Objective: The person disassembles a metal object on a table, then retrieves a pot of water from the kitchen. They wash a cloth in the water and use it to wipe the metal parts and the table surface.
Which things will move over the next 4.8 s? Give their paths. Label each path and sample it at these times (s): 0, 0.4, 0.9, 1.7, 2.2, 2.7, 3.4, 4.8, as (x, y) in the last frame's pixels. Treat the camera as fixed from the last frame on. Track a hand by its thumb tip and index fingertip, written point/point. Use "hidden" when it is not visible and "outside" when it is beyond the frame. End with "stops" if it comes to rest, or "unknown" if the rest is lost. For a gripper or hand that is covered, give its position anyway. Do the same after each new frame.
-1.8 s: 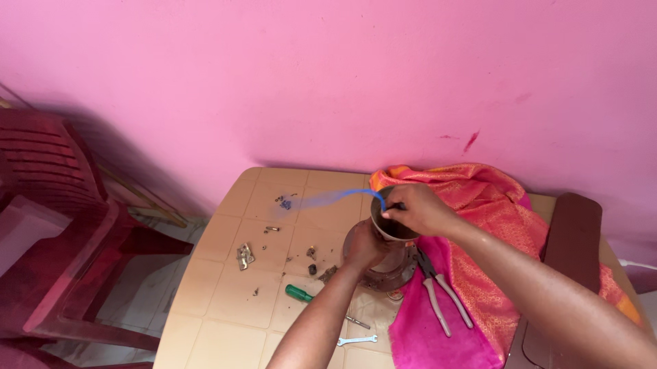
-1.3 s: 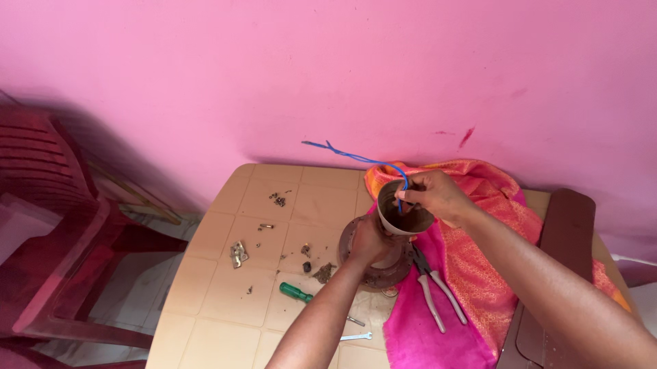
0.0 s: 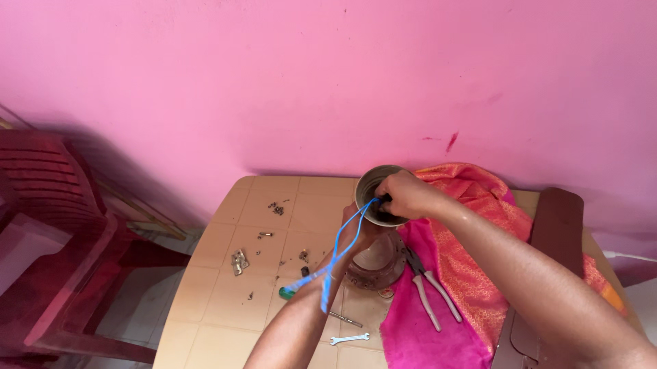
brown fan motor with metal cup and blue wire: (380, 220) (381, 224) (383, 228) (380, 228) (376, 235) (374, 229) (375, 221) (381, 234)
left hand: (397, 221)/(388, 201) (387, 223)/(381, 215) (385, 226)/(377, 211) (396, 228)/(385, 207) (380, 246)/(376, 202) (368, 240)/(375, 205) (383, 228)/(378, 193) (405, 231)/(367, 198)
right hand: (385, 207)/(377, 199) (385, 210)/(377, 203) (386, 210)/(375, 204) (388, 211)/(374, 211) (389, 217)/(382, 216) (388, 213)/(376, 216) (388, 208)/(375, 208) (396, 215)/(398, 210)

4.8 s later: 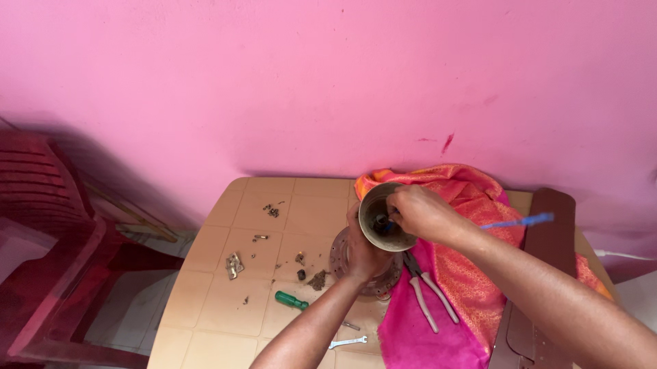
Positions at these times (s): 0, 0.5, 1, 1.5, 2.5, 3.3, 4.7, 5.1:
brown fan motor with metal cup and blue wire: (380, 238) (381, 234) (381, 230) (383, 237) (376, 233) (368, 243) (367, 226) (374, 234)
left hand: (404, 234)/(365, 201) (406, 233)/(375, 199) (400, 227)/(376, 193) (400, 238)/(372, 195) (394, 235)/(371, 199) (379, 250)/(368, 219) (378, 218)/(365, 205) (381, 233)/(371, 212)
right hand: (395, 218)/(397, 213) (396, 218)/(397, 215) (390, 219)/(391, 214) (386, 216)/(387, 217) (376, 214)/(378, 211) (380, 202)/(377, 197) (363, 263)/(366, 234) (377, 265)/(365, 235)

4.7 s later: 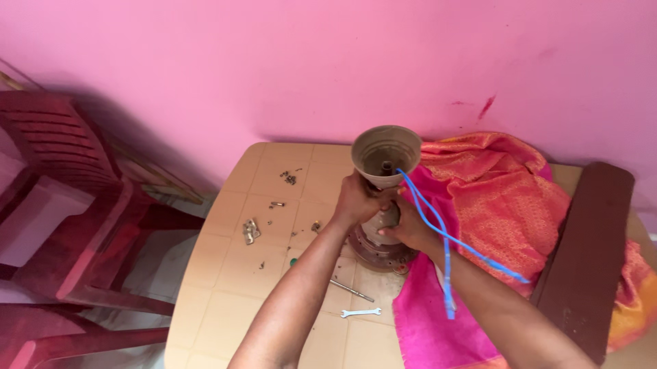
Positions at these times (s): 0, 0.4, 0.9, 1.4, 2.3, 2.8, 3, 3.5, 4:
brown fan motor with metal cup and blue wire: (385, 199) (392, 207) (391, 224) (386, 226) stops
left hand: (398, 191)/(384, 177) (400, 207)/(390, 184) (385, 231)/(377, 205) (353, 185)/(350, 184) (495, 338)/(499, 322) outside outside outside outside
right hand: (380, 236)/(385, 206) (395, 239)/(383, 207) (400, 246)/(396, 223) (453, 184)/(457, 182) outside outside outside outside outside

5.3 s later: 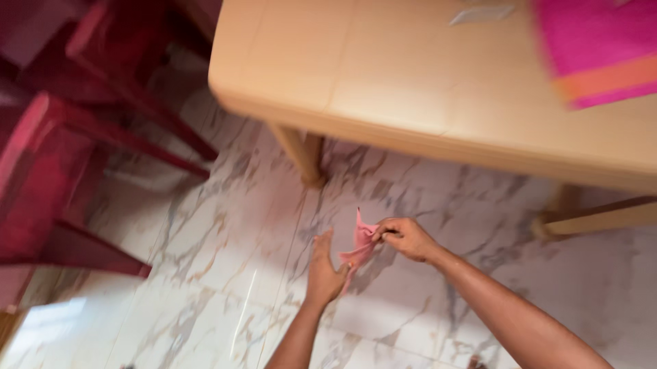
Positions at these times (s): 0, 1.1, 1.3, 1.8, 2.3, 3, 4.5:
small pink rag: (361, 244) outside outside outside outside hidden hidden

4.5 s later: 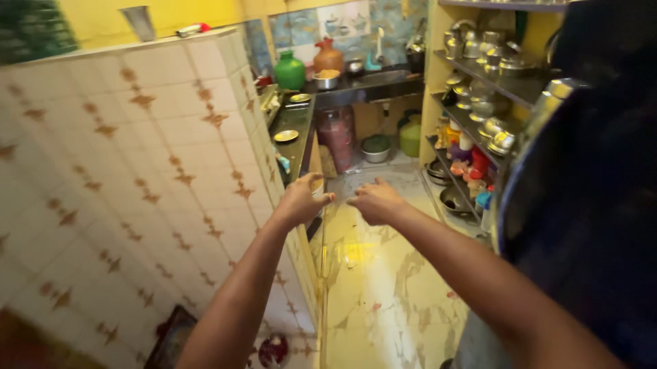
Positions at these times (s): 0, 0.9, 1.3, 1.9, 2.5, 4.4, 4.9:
left hand: (333, 195)/(319, 174) (401, 126)/(399, 111) (426, 98)/(422, 100) (546, 53)/(569, 38) outside unknown
right hand: (366, 210)/(350, 204) (431, 125)/(432, 121) (472, 108)/(474, 107) (572, 35)/outside outside unknown

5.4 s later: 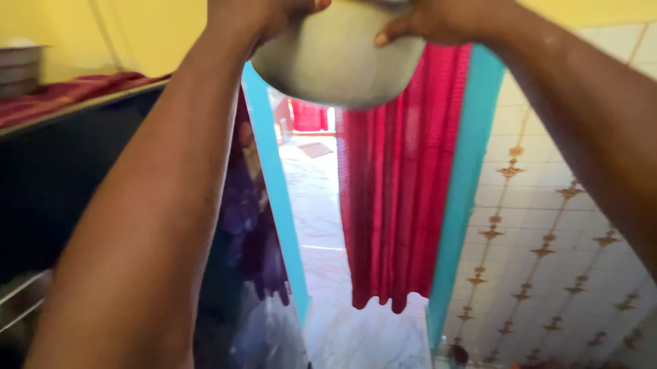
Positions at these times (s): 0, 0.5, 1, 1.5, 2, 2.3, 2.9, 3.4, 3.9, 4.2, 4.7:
red doorway curtain: (395, 179) (395, 179) (395, 179) (395, 179) (422, 116) (430, 128) (456, 145) (472, 149) (436, 135) (436, 135) hidden
large aluminium pot: (337, 51) (335, 120) (341, 111) (344, 107) (340, 113) (332, 101) (376, 94) (417, 91) (456, 96) (478, 111) (515, 155)
left hand: (326, 18)/(293, 24) (333, 94)/(309, 84) (338, 93)/(323, 85) (333, 95)/(327, 84) (329, 98)/(328, 84) (327, 86)/(317, 78) (370, 80)/(361, 77) (407, 76)/(401, 72) (442, 80)/(443, 74) (463, 92)/(467, 85) (491, 128)/(498, 122)
right hand: (383, 51)/(392, 19) (382, 108)/(385, 83) (367, 88)/(357, 70) (330, 71)/(327, 57) (339, 75)/(353, 46) (387, 77)/(387, 59) (435, 90)/(438, 88) (479, 85)/(490, 66) (502, 93)/(518, 84) (507, 104)/(527, 100) (528, 157)/(553, 154)

